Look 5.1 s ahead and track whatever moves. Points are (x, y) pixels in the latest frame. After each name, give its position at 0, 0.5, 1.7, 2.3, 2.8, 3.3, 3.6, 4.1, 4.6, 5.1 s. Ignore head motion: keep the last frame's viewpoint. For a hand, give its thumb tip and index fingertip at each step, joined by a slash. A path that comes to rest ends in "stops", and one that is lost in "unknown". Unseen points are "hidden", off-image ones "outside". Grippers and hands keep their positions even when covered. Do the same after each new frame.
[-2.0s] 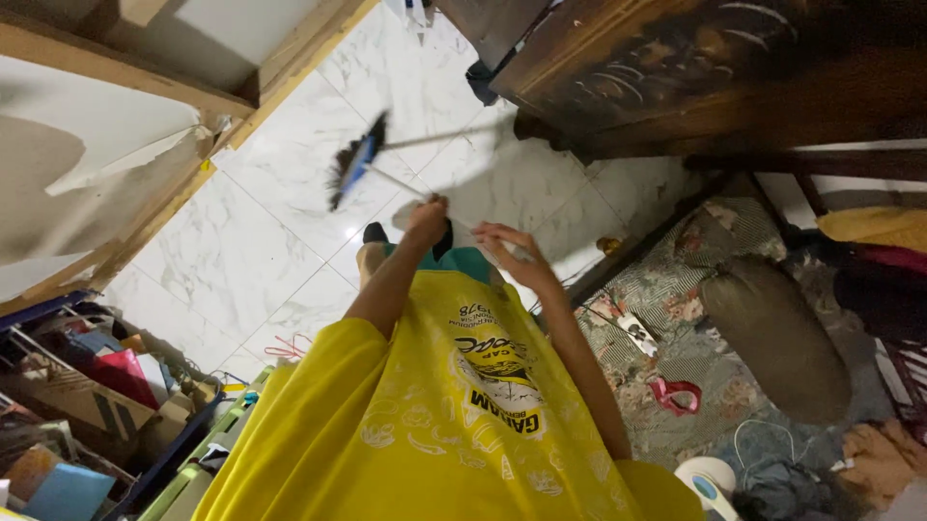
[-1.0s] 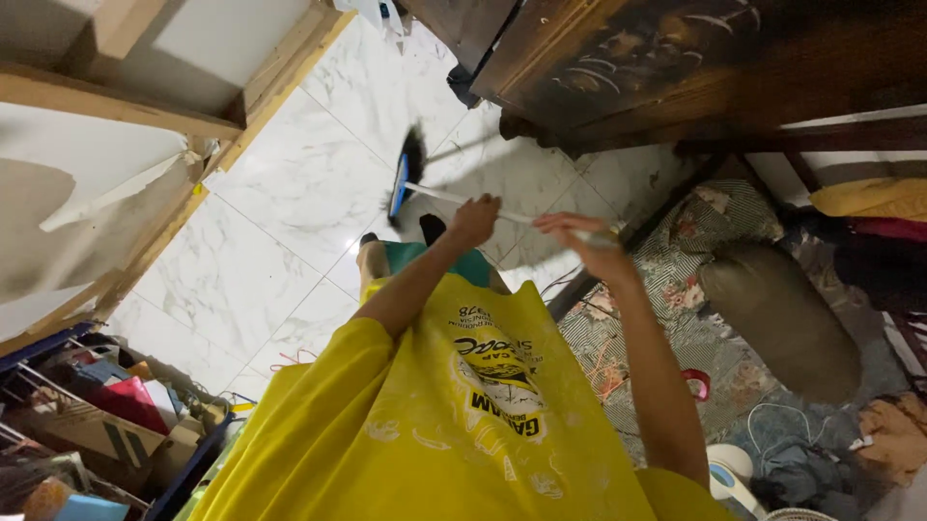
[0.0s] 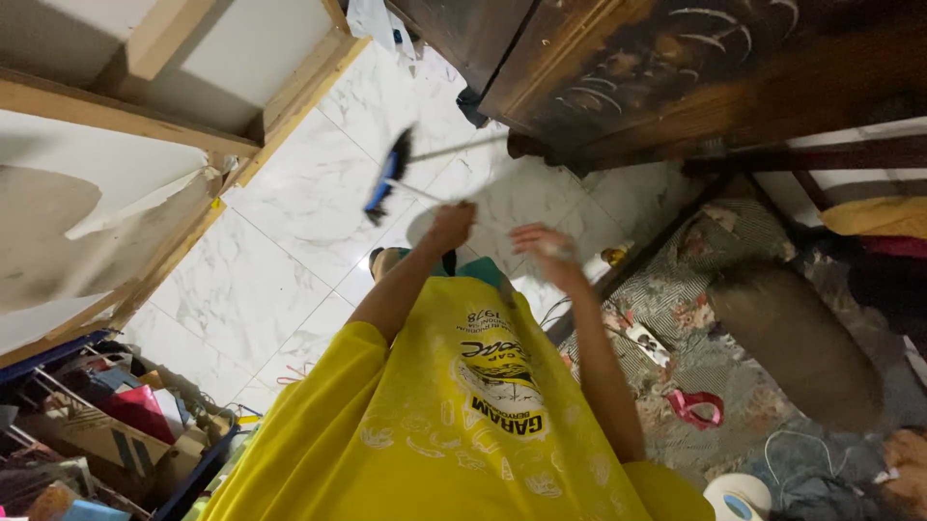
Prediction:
broom with blue head and white handle: (422, 194) (439, 205) (381, 214) (380, 204) (385, 211) (365, 232) (398, 206) (362, 233) (410, 165) (391, 223)
left hand: (467, 223)/(471, 215) (476, 232)/(478, 222) (436, 215)/(428, 205) (441, 198)/(434, 191) (436, 206)/(423, 198) (433, 210)/(423, 204) (452, 201)/(449, 198) (421, 221)/(416, 213) (460, 174)/(459, 163) (443, 218)/(439, 210)
right hand: (520, 245)/(513, 243) (517, 258)/(507, 250) (471, 202)/(460, 198) (476, 180)/(464, 174) (461, 197)/(450, 196) (471, 177)/(458, 182) (471, 197)/(466, 192) (461, 197)/(456, 203) (479, 187)/(480, 188) (474, 213)/(471, 213)

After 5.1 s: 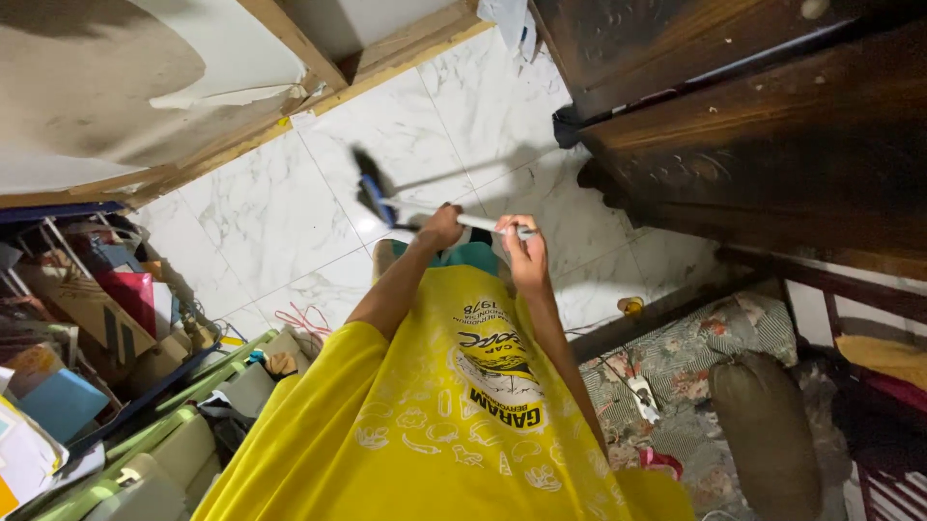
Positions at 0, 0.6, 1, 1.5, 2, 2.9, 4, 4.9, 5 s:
broom with blue head and white handle: (417, 210) (410, 204) (469, 184) (404, 235) (428, 208) (420, 218) (427, 215) (457, 206) (476, 197)
left hand: (463, 223)/(461, 214) (463, 219)/(460, 214) (488, 212)/(497, 202) (451, 246)/(448, 236) (472, 211)/(467, 208) (485, 217)/(474, 210) (488, 209)/(472, 204) (499, 201)/(490, 191) (515, 192)/(504, 183)
right hand: (509, 229)/(506, 228) (524, 216)/(518, 221) (513, 241)/(517, 240) (503, 245)/(497, 249) (512, 221)/(510, 228) (550, 206)/(543, 213) (563, 192)/(550, 199) (589, 177)/(579, 182) (592, 172)/(584, 177)

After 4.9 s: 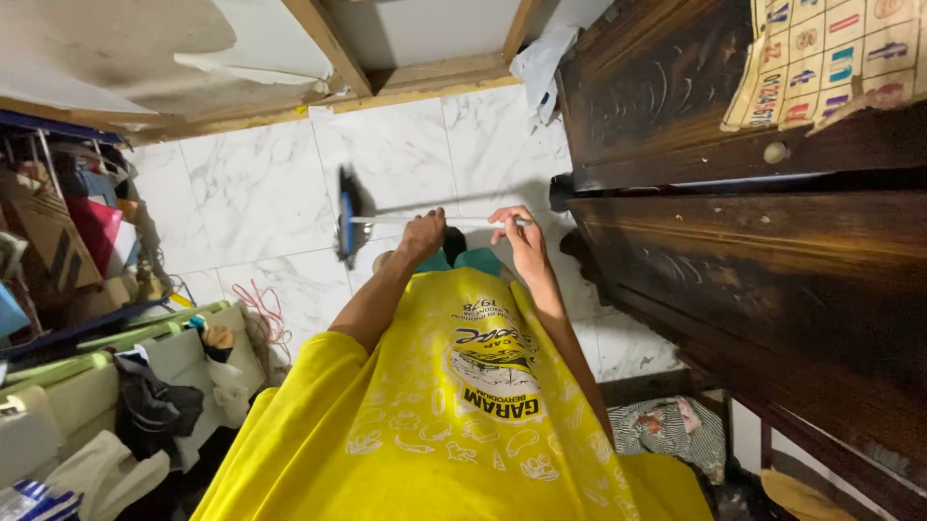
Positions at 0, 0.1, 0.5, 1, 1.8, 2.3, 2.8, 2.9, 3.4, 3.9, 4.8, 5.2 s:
broom with blue head and white handle: (392, 220) (412, 216) (431, 199) (446, 187) (467, 190) (414, 187) (476, 181) (460, 176) (492, 197) (450, 186) (402, 211) (473, 202)
left hand: (442, 228)/(437, 216) (459, 223)/(451, 212) (486, 209)/(476, 201) (483, 205)/(477, 195) (504, 214)/(502, 204) (459, 227)/(458, 209) (507, 213)/(515, 203) (492, 204)/(498, 196) (523, 242)/(534, 229) (478, 223)/(480, 214) (447, 225)/(447, 216) (515, 215)/(514, 208)
right hand: (508, 217)/(500, 220) (511, 212)/(504, 216) (552, 202)/(542, 207) (525, 207)/(521, 212) (560, 222)/(560, 224) (526, 240)/(524, 240) (588, 234)/(579, 229) (563, 231)/(558, 228) (611, 288)/(606, 276) (544, 261)/(539, 259) (511, 231)/(508, 232) (588, 218)/(582, 219)

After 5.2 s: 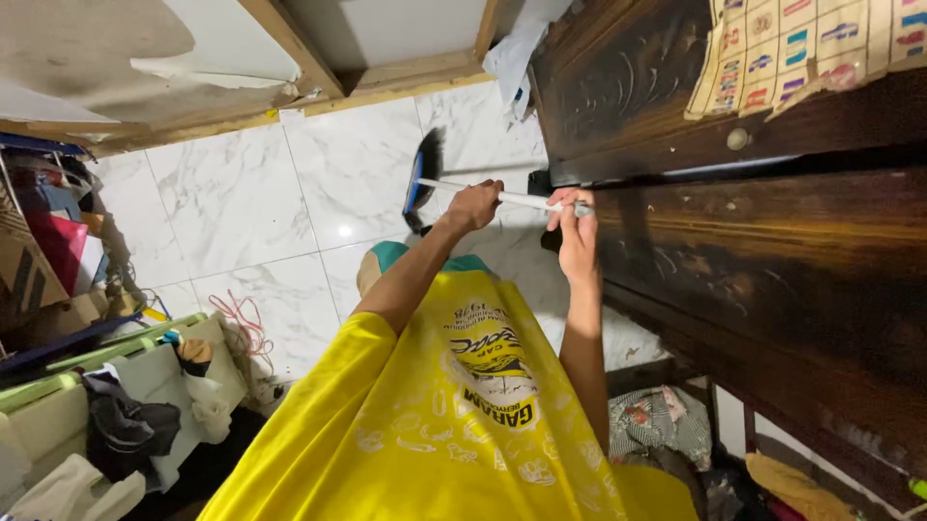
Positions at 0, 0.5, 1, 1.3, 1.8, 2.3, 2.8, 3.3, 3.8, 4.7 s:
broom with blue head and white handle: (452, 187) (381, 203) (431, 174) (393, 206) (414, 183) (427, 179) (399, 204) (422, 178) (472, 168) (472, 177)
left hand: (497, 201)/(497, 194) (424, 213)/(422, 202) (485, 188)/(481, 180) (445, 214)/(439, 201) (462, 197)/(460, 189) (470, 197)/(470, 187) (447, 215)/(446, 203) (478, 202)/(474, 194) (497, 199)/(499, 184) (520, 209)/(514, 199)
right hand: (568, 203)/(563, 205) (489, 205)/(480, 204) (554, 182)/(548, 188) (507, 201)/(504, 203) (513, 183)/(511, 198) (514, 186)/(513, 200) (510, 199)/(503, 215) (565, 187)/(552, 204) (545, 196)/(541, 206) (594, 207)/(587, 222)

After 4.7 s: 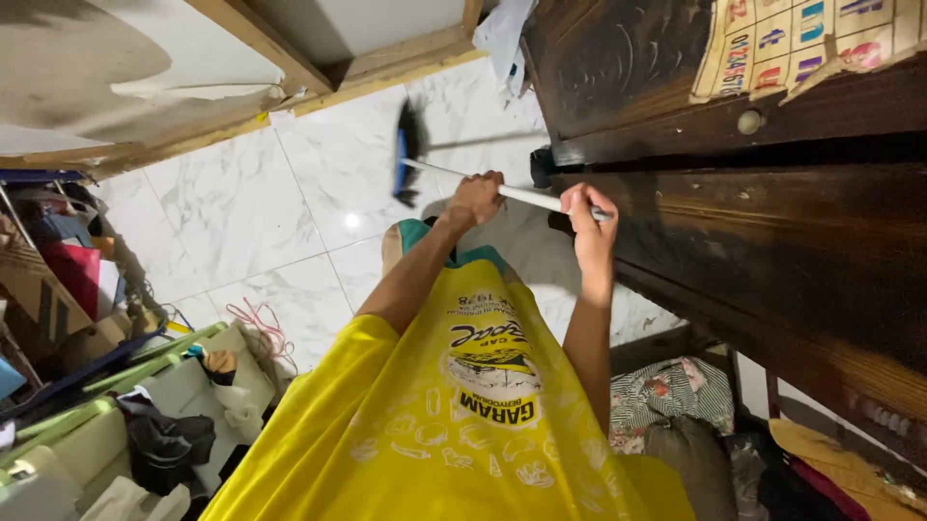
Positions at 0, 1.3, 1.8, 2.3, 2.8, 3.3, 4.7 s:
broom with blue head and white handle: (446, 172) (448, 180) (415, 184) (388, 208) (383, 258) (345, 238) (411, 269)
left hand: (502, 197)/(495, 187) (493, 207)/(488, 195) (468, 217)/(464, 203) (441, 247)/(434, 236) (404, 293)/(412, 282) (346, 271)/(363, 259) (413, 304)/(417, 293)
right hand: (572, 192)/(566, 208) (544, 203)/(538, 220) (536, 222)/(528, 239) (497, 276)/(488, 289) (446, 343)/(435, 349) (400, 335)/(393, 341) (475, 361)/(466, 374)

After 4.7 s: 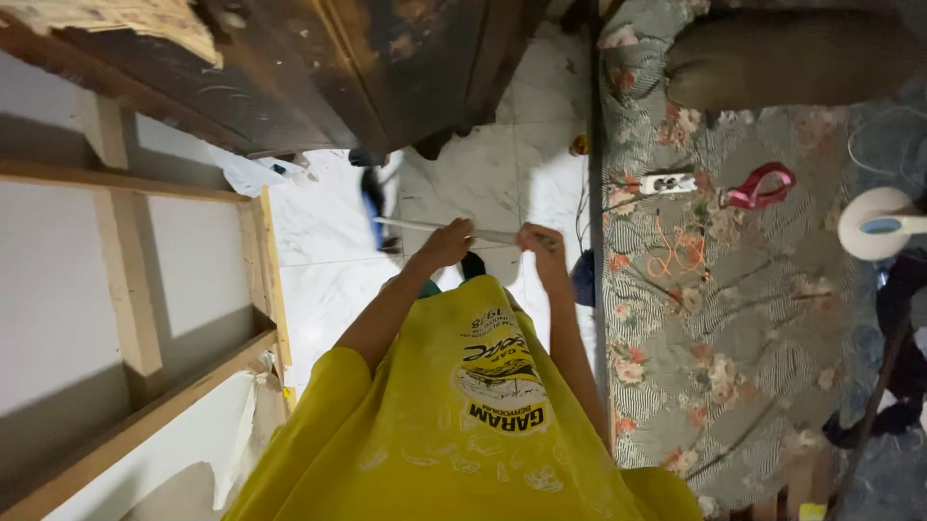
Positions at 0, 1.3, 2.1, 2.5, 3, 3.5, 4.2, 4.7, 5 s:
broom with blue head and white handle: (422, 227) (456, 218) (597, 186) (627, 287) (647, 269) (674, 279) (670, 259) (659, 208) (625, 225)
left hand: (475, 238)/(472, 228) (490, 246)/(487, 240) (582, 239)/(588, 232) (573, 280)/(577, 280) (591, 252)/(599, 254) (617, 266)/(624, 262) (612, 239)/(614, 233) (601, 199)/(601, 190) (563, 203)/(567, 198)
right hand: (523, 230)/(530, 246) (538, 245)/(538, 261) (674, 281)/(652, 281) (601, 353)/(593, 337) (578, 303)/(579, 292) (619, 326)/(616, 318) (637, 332)/(626, 322) (624, 310)/(617, 298) (601, 319)/(590, 309)

